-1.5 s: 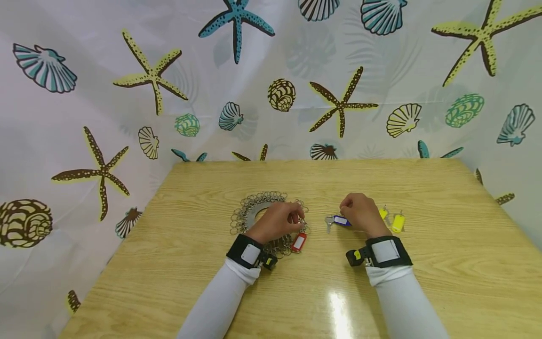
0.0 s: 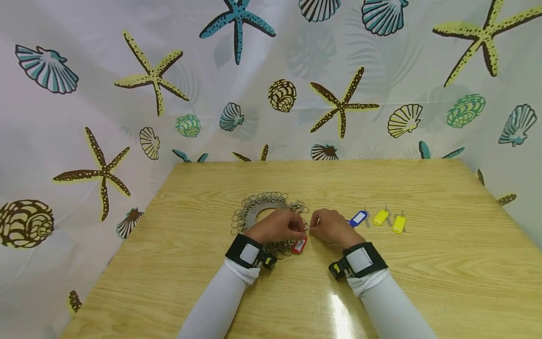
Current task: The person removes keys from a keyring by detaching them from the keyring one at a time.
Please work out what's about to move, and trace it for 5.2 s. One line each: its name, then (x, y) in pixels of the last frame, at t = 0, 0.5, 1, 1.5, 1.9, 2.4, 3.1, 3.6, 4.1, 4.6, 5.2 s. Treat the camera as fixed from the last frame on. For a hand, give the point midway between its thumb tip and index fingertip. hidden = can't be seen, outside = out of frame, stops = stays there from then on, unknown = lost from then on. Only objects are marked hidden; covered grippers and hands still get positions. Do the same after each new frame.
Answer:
key with red tag: (299, 245) (295, 245) (292, 247) (290, 248) (294, 250) (311, 230) (309, 220) (305, 219) (309, 217) stops
left hand: (305, 233) (298, 234) (297, 230) (291, 219) (292, 219) (295, 219) (304, 228) (302, 222) (306, 218) (302, 222) (302, 221)
right hand: (312, 227) (312, 227) (313, 224) (290, 248) (298, 249) (309, 230) (301, 216) stops

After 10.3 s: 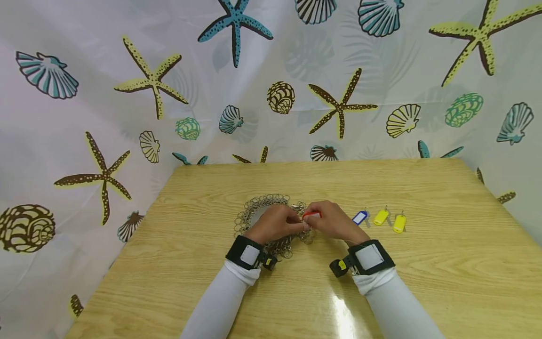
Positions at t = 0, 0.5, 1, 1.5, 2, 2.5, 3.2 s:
key with red tag: (309, 217) (310, 217) (310, 217) (310, 217) (315, 214) (337, 212) (343, 219)
right hand: (304, 217) (305, 217) (306, 216) (305, 217) (311, 213) (334, 210) (343, 210)

